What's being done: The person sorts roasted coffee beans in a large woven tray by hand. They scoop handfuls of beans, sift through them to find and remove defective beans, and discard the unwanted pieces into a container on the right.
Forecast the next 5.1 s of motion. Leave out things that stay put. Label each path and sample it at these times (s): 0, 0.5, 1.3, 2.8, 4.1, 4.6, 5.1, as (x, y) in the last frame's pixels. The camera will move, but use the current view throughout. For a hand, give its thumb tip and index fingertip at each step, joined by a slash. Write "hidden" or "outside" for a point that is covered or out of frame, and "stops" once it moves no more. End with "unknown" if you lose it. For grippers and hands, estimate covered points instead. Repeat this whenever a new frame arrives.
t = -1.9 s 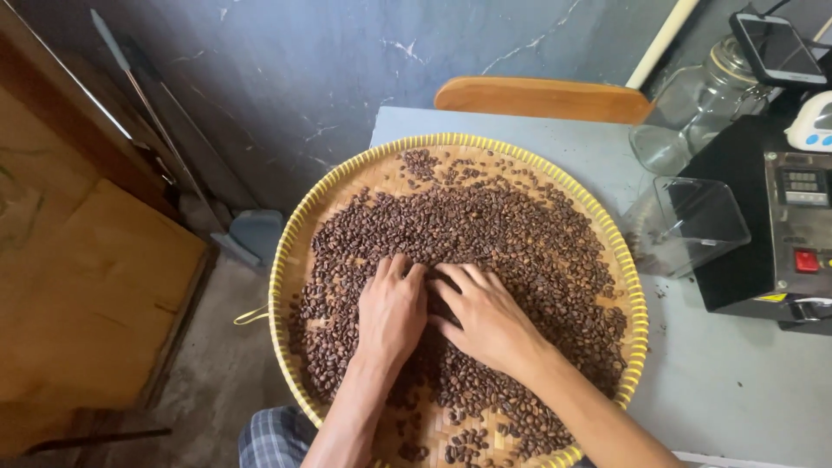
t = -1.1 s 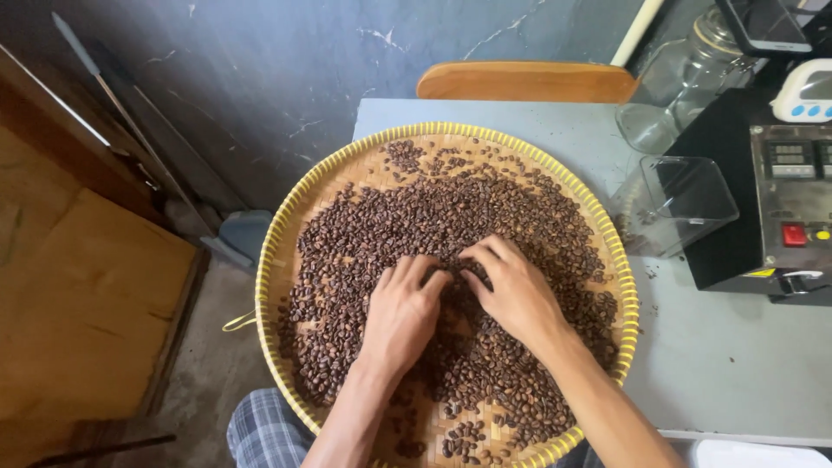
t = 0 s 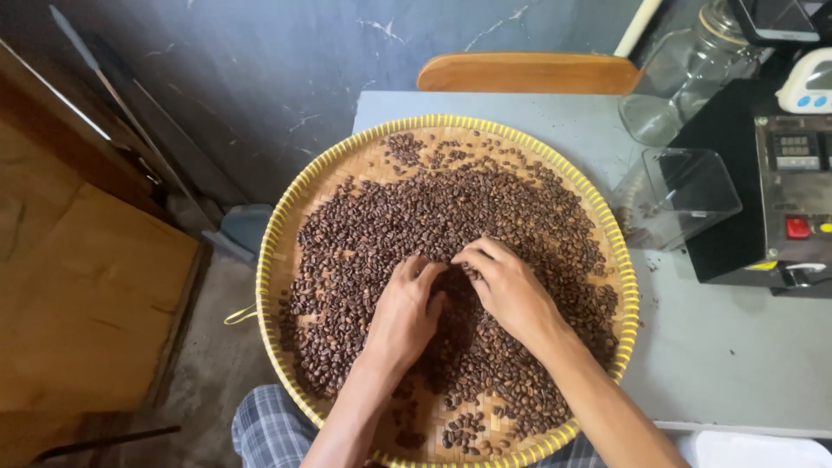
left hand: (441, 300)/(444, 270) (431, 272)/(442, 259) (389, 244)/(434, 241) (474, 329)/(472, 308) (412, 280)/(422, 269) (465, 322)/(467, 298) (383, 272)/(381, 257)
right hand: (478, 281)/(457, 267) (467, 273)/(446, 256) (463, 250)/(451, 247) (473, 261)/(464, 257) (443, 292)/(440, 280) (485, 255)/(485, 238) (428, 336)/(412, 318)

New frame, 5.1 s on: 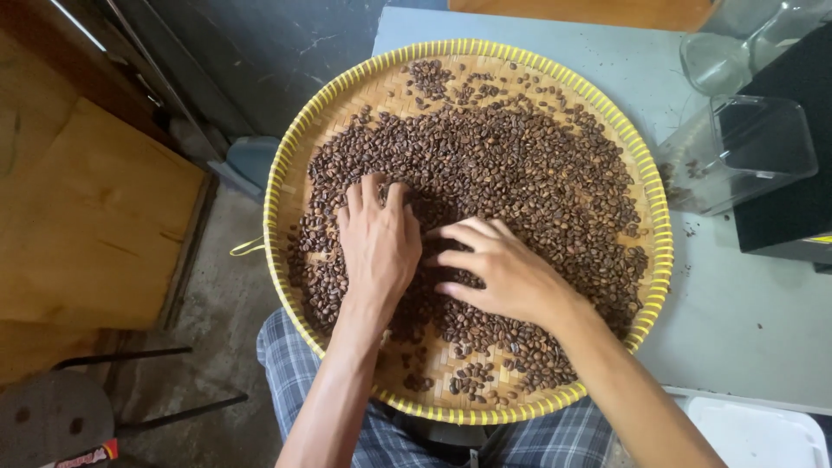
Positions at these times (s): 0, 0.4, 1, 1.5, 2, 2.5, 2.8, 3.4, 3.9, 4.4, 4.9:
left hand: (404, 216)/(402, 200) (443, 231)/(448, 209) (403, 218)/(414, 194) (466, 248)/(480, 224) (443, 246)/(451, 232) (467, 284)/(476, 291) (465, 284)/(478, 273) (422, 227)/(436, 212) (466, 292)/(474, 303) (424, 235)/(435, 213) (429, 243)/(442, 214)
right hand: (449, 287)/(432, 267) (503, 212)/(513, 178) (450, 291)/(438, 263) (497, 216)/(515, 177) (485, 238)/(473, 240) (484, 233)/(474, 213) (509, 205)/(502, 192) (459, 275)/(463, 250) (510, 204)/(504, 196) (487, 228)/(474, 207) (487, 242)/(466, 230)

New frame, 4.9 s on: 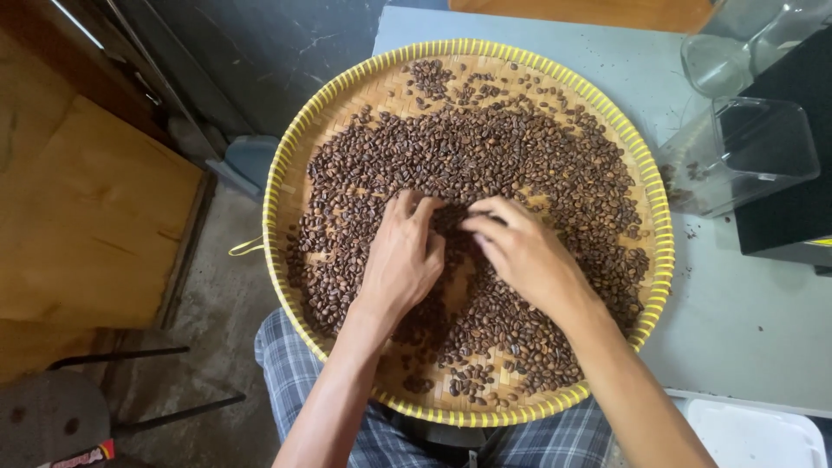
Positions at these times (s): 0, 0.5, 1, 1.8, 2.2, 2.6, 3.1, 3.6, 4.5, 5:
left hand: (429, 244)/(442, 215) (483, 323)/(522, 329) (476, 279)/(487, 265) (430, 231)/(446, 205) (473, 280)/(477, 289) (430, 227)/(433, 202) (460, 243)/(466, 236) (454, 220)/(461, 205) (476, 261)/(500, 214) (489, 279)/(506, 255)
right hand: (487, 244)/(467, 232) (528, 218)/(508, 196) (535, 213)/(525, 194) (482, 274)/(461, 262) (482, 240)/(490, 190) (481, 240)/(466, 236) (494, 248)/(471, 221) (532, 181)/(485, 184) (560, 171)/(484, 177) (561, 168)/(482, 174)

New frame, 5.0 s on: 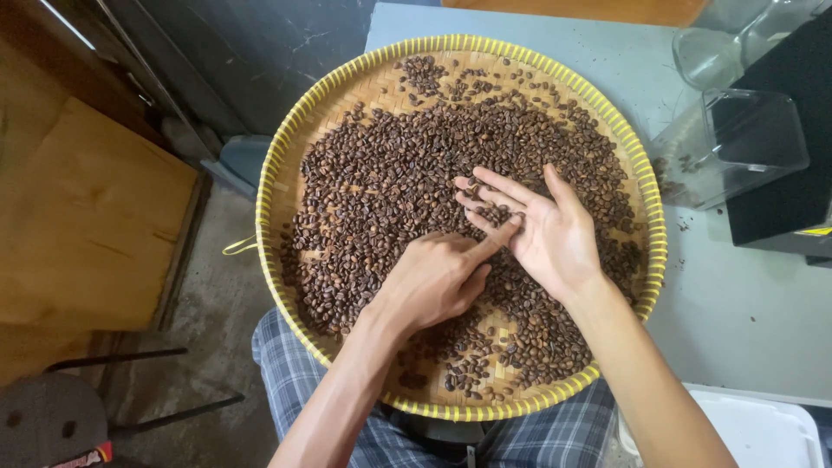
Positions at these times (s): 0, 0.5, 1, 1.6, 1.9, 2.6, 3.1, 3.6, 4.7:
handful of coffee beans: (494, 214) (499, 217) (496, 222) (497, 222) (493, 230) (490, 241) (487, 243) (477, 248) hidden
left hand: (484, 274)/(500, 250) (464, 237)/(469, 233) (479, 234)/(478, 224) (467, 222)/(469, 220) (474, 227)/(473, 226) (477, 234)/(471, 233) (493, 239)/(488, 230) (488, 247)/(478, 241) (463, 213)/(462, 222)
right hand: (554, 162)/(476, 170) (557, 165)/(476, 171) (565, 167)/(472, 171) (567, 163)/(467, 171) (546, 172)/(457, 182) (537, 184)/(451, 195) (539, 179)/(454, 192) (537, 180)/(445, 197) (473, 220)/(467, 204)

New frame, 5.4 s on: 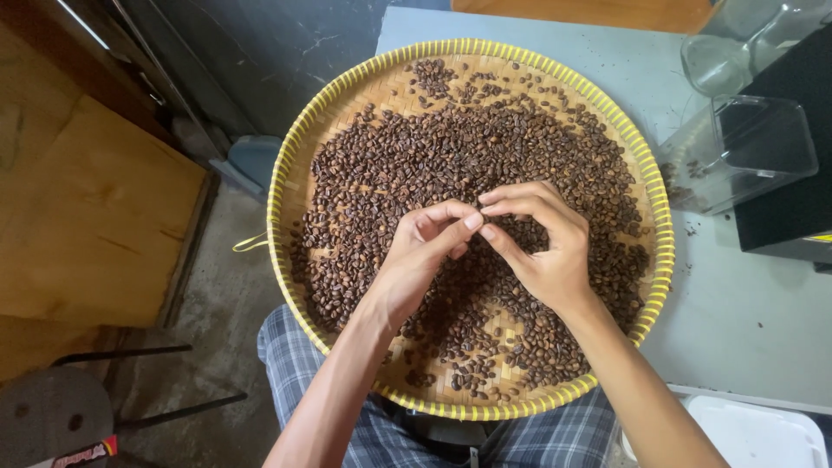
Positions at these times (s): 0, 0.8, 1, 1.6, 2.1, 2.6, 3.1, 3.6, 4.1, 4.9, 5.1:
defective coffee bean: (481, 216) (504, 213) (504, 205) (500, 198) (492, 203) (492, 203) (489, 207) (489, 207) (489, 209) (508, 193) (533, 176)
left hand: (480, 217)/(485, 222) (465, 211)/(467, 209) (488, 251)/(480, 243) (482, 224)/(484, 212) (459, 208)/(471, 199) (454, 200)/(473, 190) (434, 190)/(469, 187) (421, 191)/(461, 178) (423, 190)/(464, 180) (497, 293)/(503, 265) (502, 292)/(517, 261)
right hand: (479, 221)/(483, 214) (508, 207)/(506, 221) (509, 205)/(505, 225) (508, 200)/(504, 198) (498, 204)/(496, 201) (497, 205)/(494, 201) (491, 212)/(497, 202) (488, 213)/(500, 206) (488, 215)/(502, 208) (506, 196)/(507, 198) (536, 178)/(531, 177)

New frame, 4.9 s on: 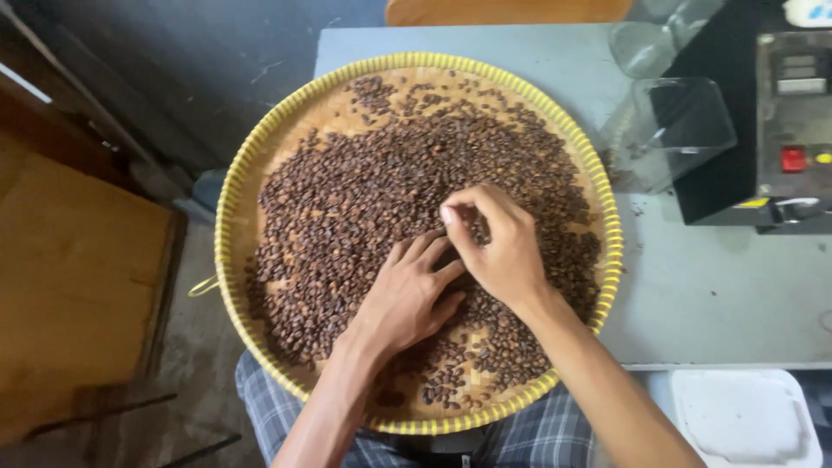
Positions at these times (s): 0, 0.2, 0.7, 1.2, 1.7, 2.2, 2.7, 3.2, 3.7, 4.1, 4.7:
defective coffee bean: (445, 205) (466, 186) (675, 121) hidden hidden hidden hidden hidden hidden hidden hidden
left hand: (457, 302)/(460, 273) (461, 300)/(472, 267) (466, 296)/(481, 262) (466, 296)/(483, 264) (441, 271)/(445, 260) (353, 242)/(387, 236) (367, 240)/(385, 240) (399, 255)/(408, 249) (421, 283)/(422, 236) (414, 248)/(418, 220) (380, 226)/(400, 211)
right hand: (443, 208)/(444, 210) (469, 187)/(464, 187) (680, 131)/(676, 127) (691, 117)/(687, 104) (460, 263)/(456, 240) (366, 384)/(349, 355) (380, 267)/(375, 241) (473, 269)/(472, 228) (460, 298)/(436, 232) (449, 257)/(422, 223) (468, 170)/(416, 190)

